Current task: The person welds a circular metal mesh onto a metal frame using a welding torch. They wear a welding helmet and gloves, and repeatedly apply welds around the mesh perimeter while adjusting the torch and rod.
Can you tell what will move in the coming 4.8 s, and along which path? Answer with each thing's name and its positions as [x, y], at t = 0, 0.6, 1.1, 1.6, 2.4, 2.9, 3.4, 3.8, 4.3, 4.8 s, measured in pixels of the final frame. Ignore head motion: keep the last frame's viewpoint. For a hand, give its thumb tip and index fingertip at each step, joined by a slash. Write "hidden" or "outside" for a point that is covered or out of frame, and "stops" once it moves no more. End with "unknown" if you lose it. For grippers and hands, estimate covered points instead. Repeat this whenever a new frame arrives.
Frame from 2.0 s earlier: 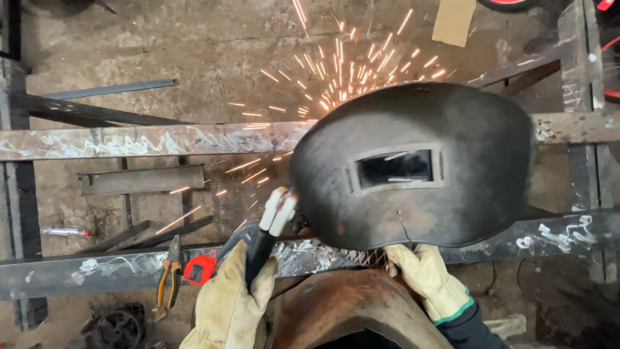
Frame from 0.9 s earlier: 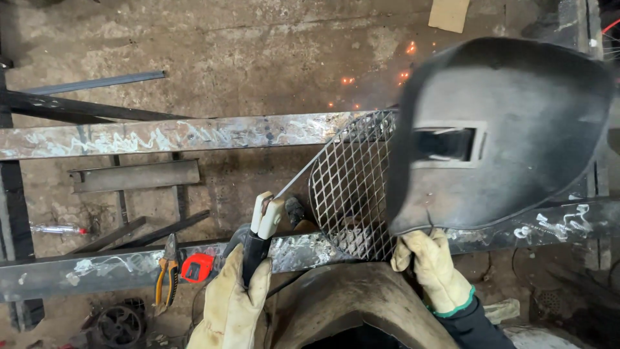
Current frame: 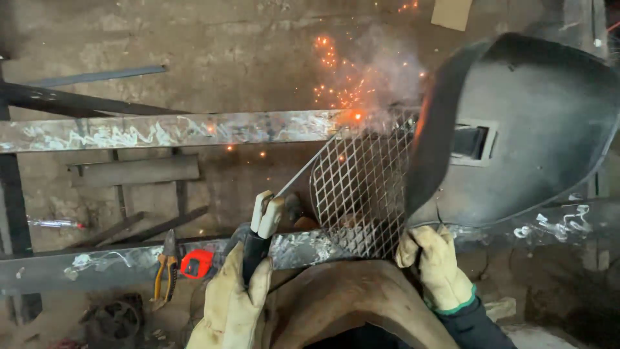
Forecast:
black handheld welding shield: [504, 134] [419, 153] [424, 154] [526, 135] [430, 157] [435, 156] [515, 139] [435, 152] [503, 139] [427, 153]
electrode holder with welding rod: [259, 236] [263, 234] [264, 233] [267, 231] [273, 228] [271, 227] [265, 227] [265, 225] stops
left hand: [266, 263]/[247, 241] [268, 260]/[246, 242] [269, 259]/[248, 241] [271, 256]/[254, 234] [274, 264]/[251, 235] [272, 259]/[255, 233] [269, 258]/[255, 231] [269, 255]/[257, 237] [266, 250]/[252, 227] [267, 248]/[255, 233]
right hand: [416, 234]/[413, 250] [389, 246]/[385, 254] [390, 247]/[388, 252] [431, 226]/[429, 241] [398, 249]/[392, 257] [398, 248]/[393, 256] [424, 235]/[423, 251] [399, 246]/[396, 258] [417, 238]/[418, 253] [395, 249]/[394, 261]

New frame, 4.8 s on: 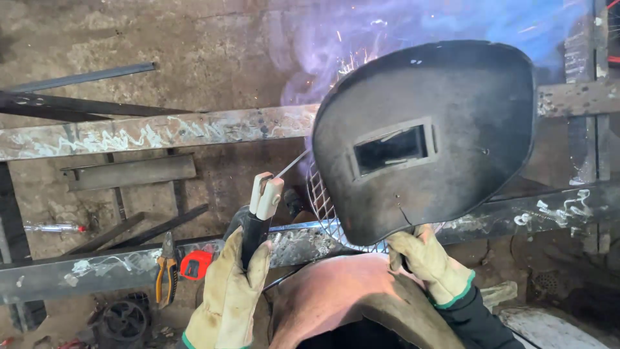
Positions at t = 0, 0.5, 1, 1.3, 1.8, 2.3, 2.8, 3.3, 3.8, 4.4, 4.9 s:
black handheld welding shield: [421, 141] [434, 137] [532, 125] [500, 129] [437, 145] [488, 135] [536, 130] [495, 136] [442, 144] [425, 116] [420, 127]
electrode holder with welding rod: [258, 218] [257, 218] [263, 215] [266, 213] [267, 213] [266, 213] [270, 213] [283, 203] [282, 202] [277, 222] [250, 244]
left hand: [264, 245]/[251, 230] [260, 248]/[242, 228] [267, 242]/[251, 219] [268, 240]/[250, 216] [274, 239]/[254, 222] [269, 240]/[249, 220] [272, 240]/[251, 216] [284, 230]/[272, 205] [285, 230]/[268, 210] [293, 262]/[277, 240] [270, 280]/[258, 270]
right hand: [392, 239]/[392, 250] [394, 236]/[391, 242] [440, 216]/[438, 233] [418, 231]/[417, 245] [395, 241]/[390, 251] [423, 239]/[420, 247] [443, 218]/[439, 233] [414, 236]/[414, 247] [396, 240]/[394, 252] [383, 182]/[386, 192] [415, 188]/[419, 203]

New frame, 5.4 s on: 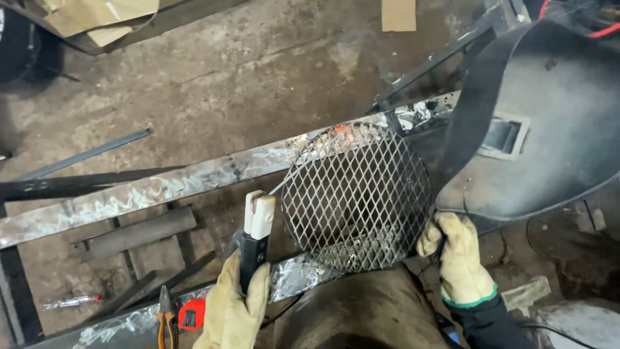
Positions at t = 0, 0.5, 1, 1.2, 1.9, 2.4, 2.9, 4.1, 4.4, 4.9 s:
black handheld welding shield: [533, 124] [517, 144] [472, 160] [433, 168] [444, 166] [530, 157] [430, 171] [455, 166] [528, 162] [477, 167]
electrode holder with welding rod: [256, 238] [270, 234] [277, 233] [277, 231] [275, 229] [280, 230] [280, 224] [282, 223] [282, 225] [287, 221]
left hand: [263, 270]/[246, 247] [275, 261]/[261, 237] [280, 263]/[270, 244] [280, 260]/[263, 240] [278, 259]/[269, 235] [280, 258]/[270, 235] [282, 254]/[271, 227] [283, 253]/[272, 232] [283, 255]/[274, 231] [287, 249]/[278, 225]
right hand: [444, 217]/[440, 232] [430, 236]/[427, 250] [408, 252]/[407, 271] [393, 264]/[385, 269] [396, 257]/[392, 256] [446, 235]/[441, 252] [393, 259]/[387, 259] [400, 260]/[391, 260] [442, 235]/[434, 242] [413, 258]/[410, 272]

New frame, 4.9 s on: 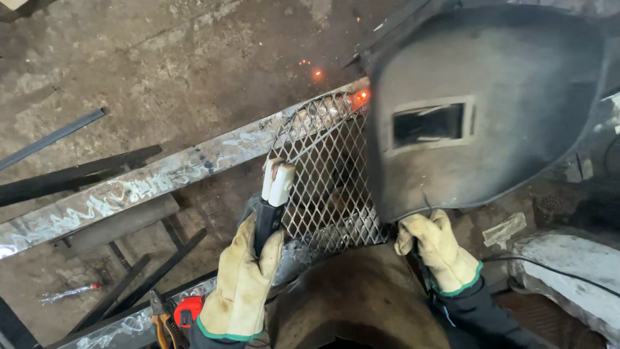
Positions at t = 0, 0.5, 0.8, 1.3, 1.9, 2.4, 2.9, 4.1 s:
black handheld welding shield: [480, 111] [437, 123] [437, 123] [438, 120] [543, 107] [542, 111] [438, 128] [484, 117]
right hand: [412, 219]/[410, 233] [395, 226]/[392, 236] [398, 225]/[395, 225] [395, 225]/[389, 226] [443, 205]/[439, 221] [443, 204]/[440, 220] [399, 227]/[395, 232] [410, 219]/[411, 234]

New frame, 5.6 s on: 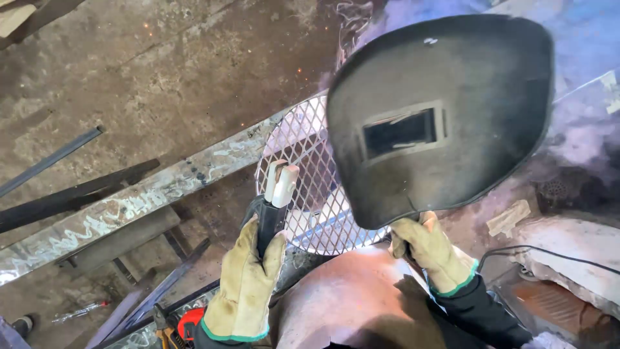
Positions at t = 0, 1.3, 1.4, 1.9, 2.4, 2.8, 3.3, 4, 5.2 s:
black handheld welding shield: [438, 118] [417, 133] [421, 132] [425, 130] [524, 104] [499, 108] [485, 115] [512, 113] [434, 125]
electrode holder with welding rod: [274, 206] [277, 205] [277, 206] [278, 204] [273, 206] [275, 206] [275, 208] [283, 205] [284, 198]
left hand: [278, 237]/[261, 214] [281, 236]/[262, 218] [281, 235]/[264, 218] [278, 236]/[257, 215] [276, 236]/[260, 213] [240, 239]/[257, 217] [278, 242]/[257, 214] [282, 235]/[272, 208] [285, 227]/[269, 209]
right hand: [398, 222]/[396, 235] [391, 229]/[390, 240] [391, 229]/[388, 239] [391, 228]/[385, 233] [430, 203]/[422, 212] [419, 211]/[419, 223] [408, 224]/[405, 233] [427, 212]/[427, 222] [392, 225]/[389, 231]

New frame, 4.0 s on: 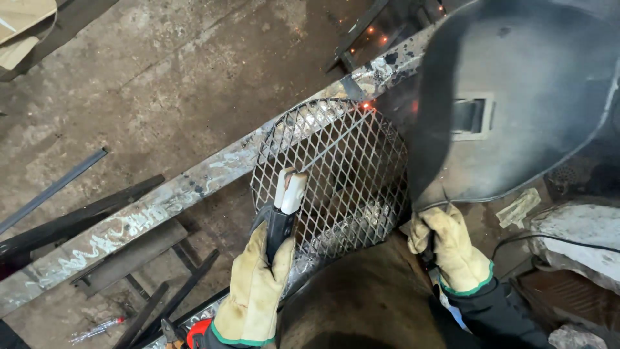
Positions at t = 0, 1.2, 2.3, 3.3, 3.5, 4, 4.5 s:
black handheld welding shield: [509, 105] [431, 123] [523, 118] [420, 140] [439, 131] [564, 112] [547, 140]
electrode holder with welding rod: [284, 212] [286, 206] [291, 213] [287, 205] [287, 203] [281, 208] [265, 199]
left hand: [285, 243]/[273, 216] [287, 234]/[271, 217] [265, 251]/[276, 225] [290, 235]/[272, 218] [290, 233]/[268, 214] [286, 238]/[272, 214] [283, 235]/[277, 234]
right hand: [431, 211]/[432, 221] [396, 226]/[393, 232] [438, 219]/[436, 237] [396, 235]/[396, 250] [400, 233]/[396, 245] [462, 202]/[449, 208] [462, 226]/[453, 236]

